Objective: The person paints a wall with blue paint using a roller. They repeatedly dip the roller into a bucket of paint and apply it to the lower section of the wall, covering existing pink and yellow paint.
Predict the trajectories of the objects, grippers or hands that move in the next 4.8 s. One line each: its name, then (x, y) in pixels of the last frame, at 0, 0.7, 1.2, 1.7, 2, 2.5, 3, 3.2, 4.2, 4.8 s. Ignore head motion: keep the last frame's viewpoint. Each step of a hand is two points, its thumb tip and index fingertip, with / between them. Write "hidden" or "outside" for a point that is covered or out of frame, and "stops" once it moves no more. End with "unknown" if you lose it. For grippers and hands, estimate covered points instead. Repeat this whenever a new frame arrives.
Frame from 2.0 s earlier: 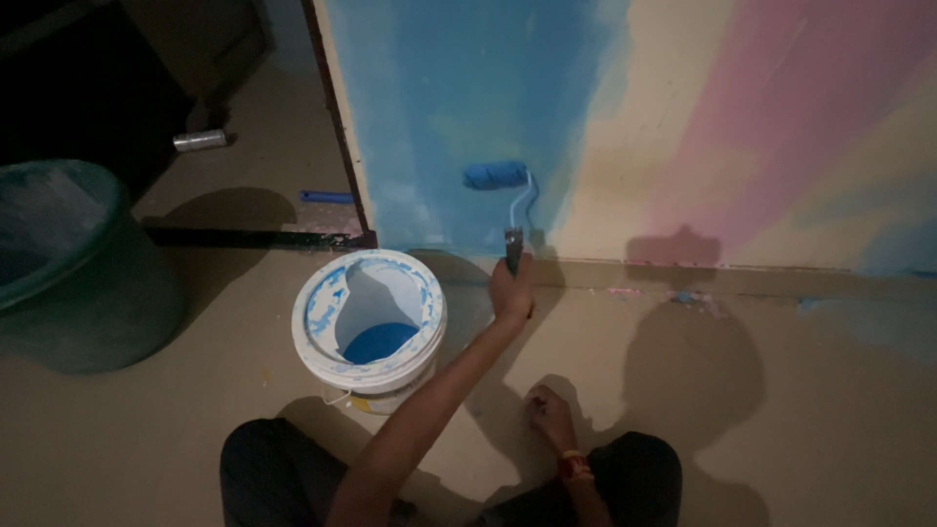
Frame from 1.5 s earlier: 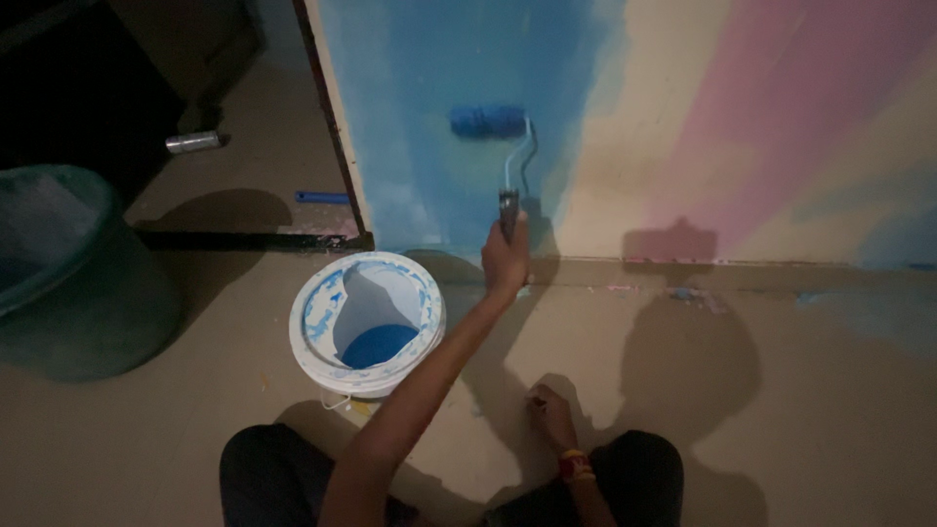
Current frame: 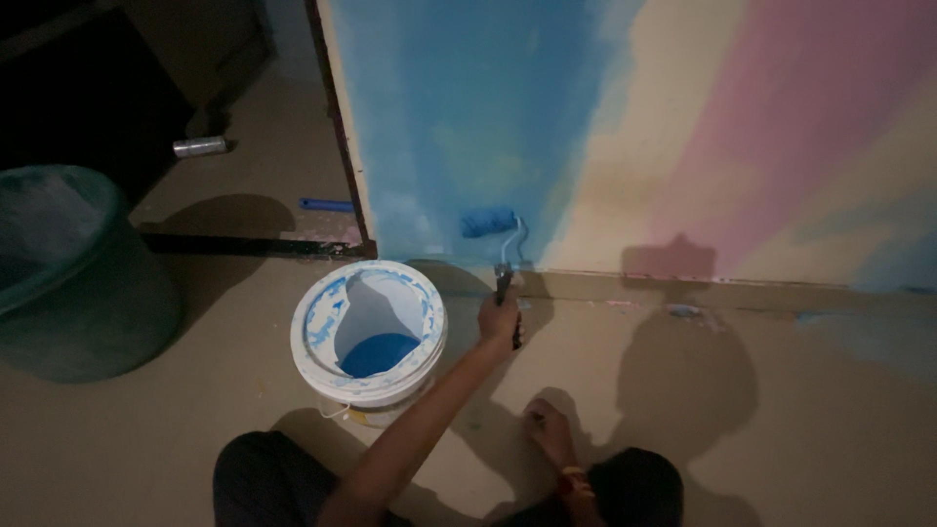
small blue paint roller with black handle: (504, 269) (498, 246) (498, 221) (510, 229) (518, 221) (540, 214) (586, 204) (566, 281) (573, 266) (593, 185)
left hand: (514, 282)/(517, 305) (511, 265)/(512, 275) (512, 239)/(510, 263) (528, 244)/(518, 262) (533, 232)/(526, 270) (272, 376)/(270, 381) (314, 362)/(323, 369) (304, 362)/(317, 371) (309, 362)/(318, 372) (313, 364)/(321, 374)
right hand: (522, 411)/(521, 407) (524, 411)/(523, 408) (529, 410)/(527, 405) (541, 342)/(517, 344) (526, 278)/(514, 278) (571, 275)/(547, 271) (607, 273)/(588, 266) (591, 321)/(574, 325) (587, 311)/(582, 321) (605, 238)/(590, 246)

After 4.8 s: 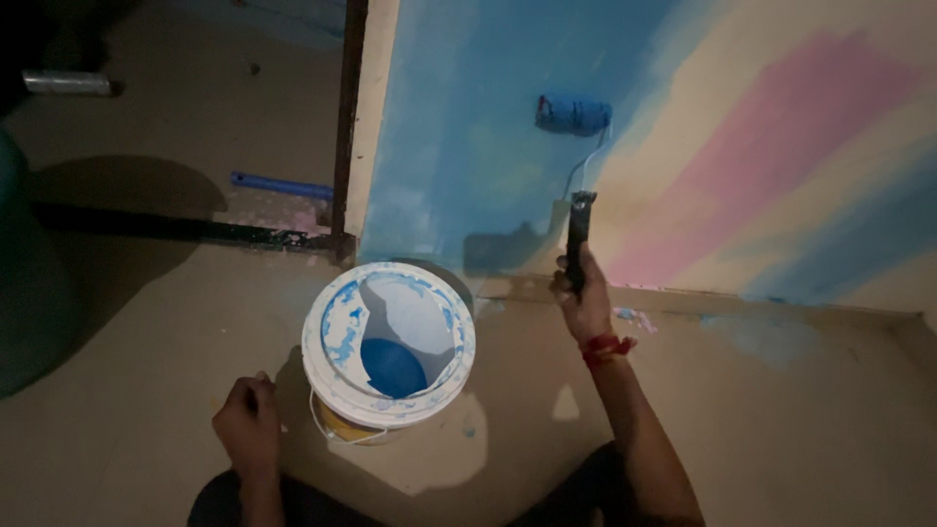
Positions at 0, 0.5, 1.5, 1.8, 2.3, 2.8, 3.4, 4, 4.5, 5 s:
small blue paint roller with black handle: (583, 198) (556, 221) (528, 267) (574, 196) (528, 288) (606, 206) (565, 260) (603, 211) (561, 249) (568, 235)
left hand: (262, 375)/(269, 385) (270, 374)/(275, 382) (286, 381)/(283, 384) (310, 393)/(305, 396) (312, 396)/(311, 392) (310, 401)/(309, 399) (308, 399)/(304, 393) (308, 401)/(305, 395) (310, 405)/(308, 393) (315, 394)/(313, 392)
right hand: (591, 249)/(573, 254) (562, 267)/(540, 269) (535, 307)/(520, 305) (583, 251)/(556, 251) (543, 327)/(522, 329) (606, 248)/(576, 250) (573, 299)/(550, 304) (611, 259)/(582, 262) (572, 288)/(551, 296) (581, 273)/(555, 282)

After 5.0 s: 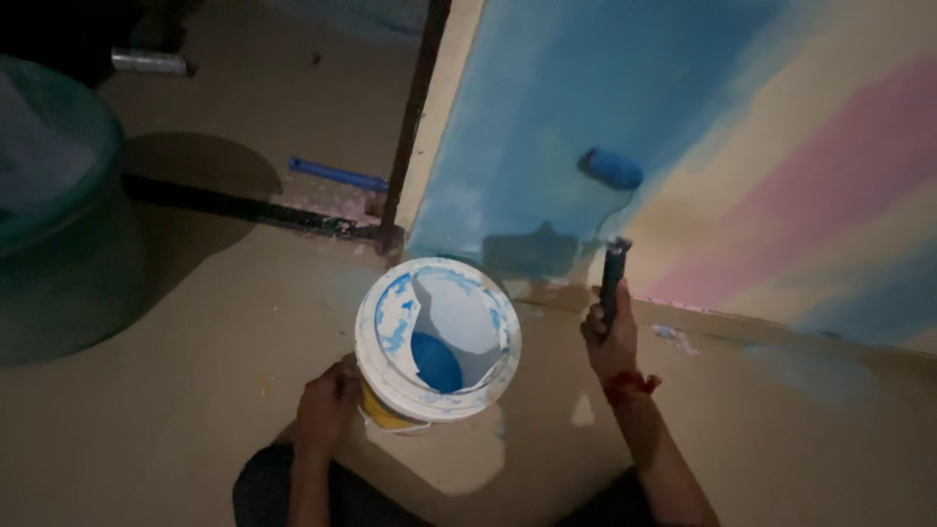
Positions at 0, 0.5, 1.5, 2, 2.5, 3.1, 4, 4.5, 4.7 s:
small blue paint roller with black handle: (618, 244) (636, 215) (579, 259) (574, 269) (610, 227) (609, 232) (648, 190) (578, 269) (576, 271)
right hand: (628, 284)/(599, 292) (637, 256)/(608, 264) (581, 295)/(563, 317) (576, 303)/(558, 323) (613, 268)/(584, 288) (608, 268)/(583, 290) (645, 231)/(614, 250) (579, 301)/(559, 319) (578, 304)/(557, 323)

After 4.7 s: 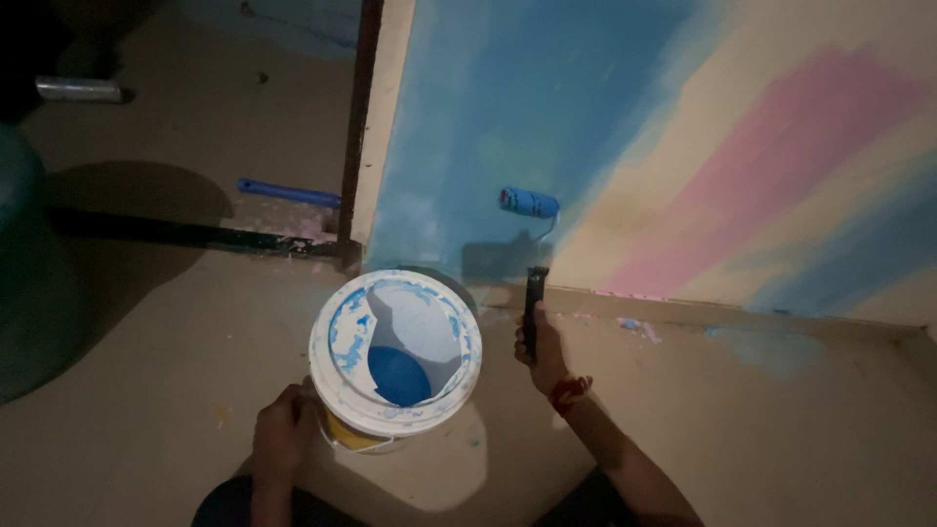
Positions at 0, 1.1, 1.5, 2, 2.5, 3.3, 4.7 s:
small blue paint roller with black handle: (537, 272) (559, 245) (544, 269) (551, 259) (606, 173) (551, 256) (621, 146)
right hand: (541, 305)/(522, 325) (563, 282)/(542, 301) (547, 302)/(530, 323) (558, 293)/(539, 313) (604, 215)/(579, 239) (555, 289)/(535, 308) (616, 191)/(590, 215)

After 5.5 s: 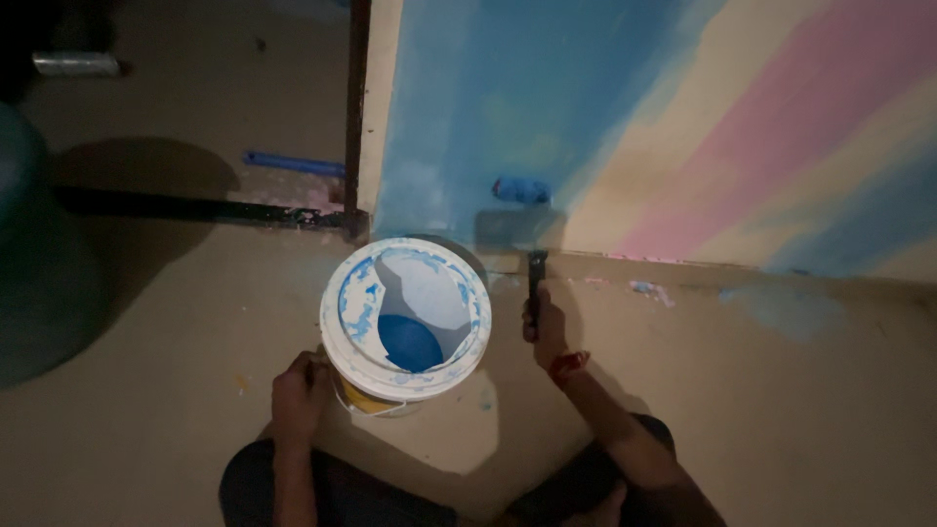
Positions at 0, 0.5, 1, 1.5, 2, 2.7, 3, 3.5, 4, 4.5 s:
small blue paint roller with black handle: (537, 256) (608, 142) (532, 258) (582, 193) (593, 186) (528, 242) (511, 242) (530, 164) (551, 162) (518, 228)
left hand: (323, 367)/(322, 362) (321, 367)/(321, 361) (319, 365)/(318, 362) (318, 357)/(319, 361) (305, 359)/(305, 359) (514, 415)/(499, 392) (528, 279)/(500, 270) (537, 202)/(520, 195) (563, 195)/(543, 182) (527, 259)/(510, 254)
right hand: (543, 284)/(530, 310) (603, 185)/(580, 212) (537, 285)/(522, 310) (573, 251)/(568, 219) (592, 217)/(573, 244) (536, 288)/(518, 289) (521, 299)/(505, 291) (528, 373)/(519, 364) (538, 362)/(532, 362) (543, 361)/(539, 359)

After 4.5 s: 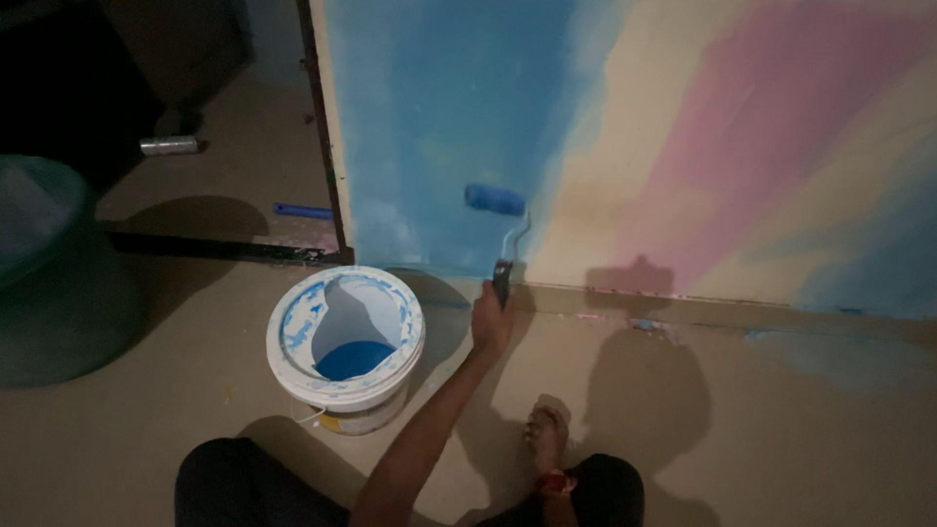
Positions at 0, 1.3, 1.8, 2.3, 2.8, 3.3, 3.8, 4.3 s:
small blue paint roller with black handle: (504, 265) (555, 141) (523, 216) (522, 139) (490, 174) (494, 142) (496, 199) (496, 275)
left hand: (512, 294)/(497, 290) (562, 183)/(541, 178) (533, 246)/(518, 248) (536, 172)/(518, 175) (505, 204)/(494, 209) (510, 174)/(498, 181) (511, 228)/(497, 227) (511, 297)/(503, 306)

